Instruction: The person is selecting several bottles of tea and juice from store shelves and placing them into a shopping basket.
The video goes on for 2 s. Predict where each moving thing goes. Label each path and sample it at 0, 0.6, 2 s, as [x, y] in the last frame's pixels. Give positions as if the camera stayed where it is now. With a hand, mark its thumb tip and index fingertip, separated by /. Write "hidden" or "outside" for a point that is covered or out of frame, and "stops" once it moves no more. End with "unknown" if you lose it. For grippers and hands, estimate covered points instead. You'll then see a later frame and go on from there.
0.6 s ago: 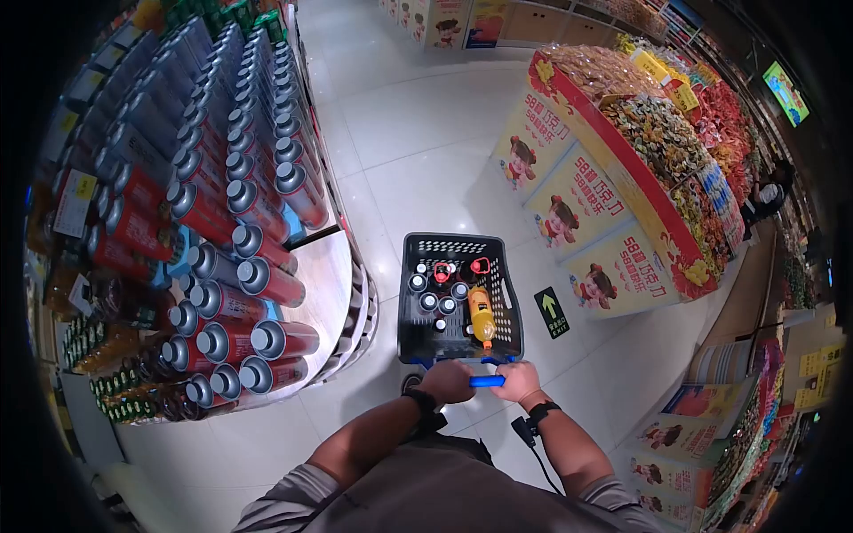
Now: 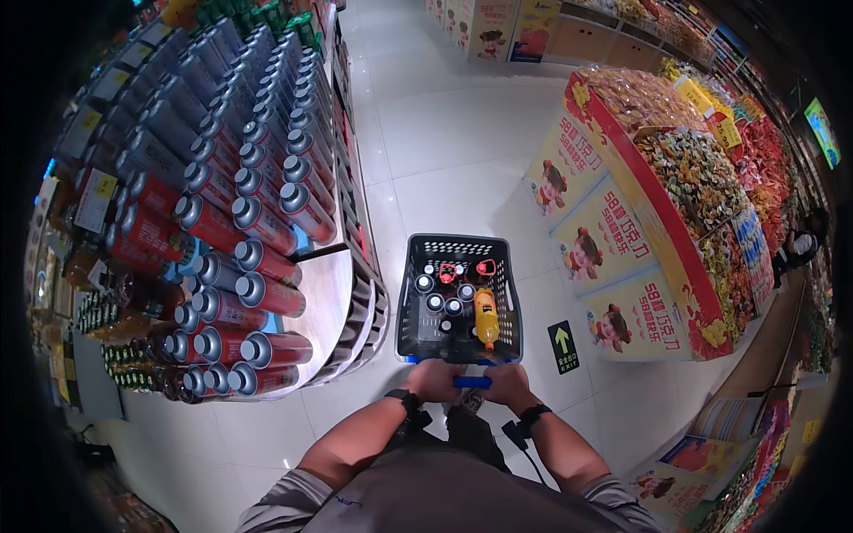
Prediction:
black wheeled shopping basket with blue handle: [457, 301] [477, 276] [425, 203]
left hand: [459, 389]/[452, 382] [472, 357]/[464, 351] [458, 268]/[451, 268]
right hand: [480, 384]/[489, 379] [495, 352]/[504, 347] [483, 265]/[490, 261]

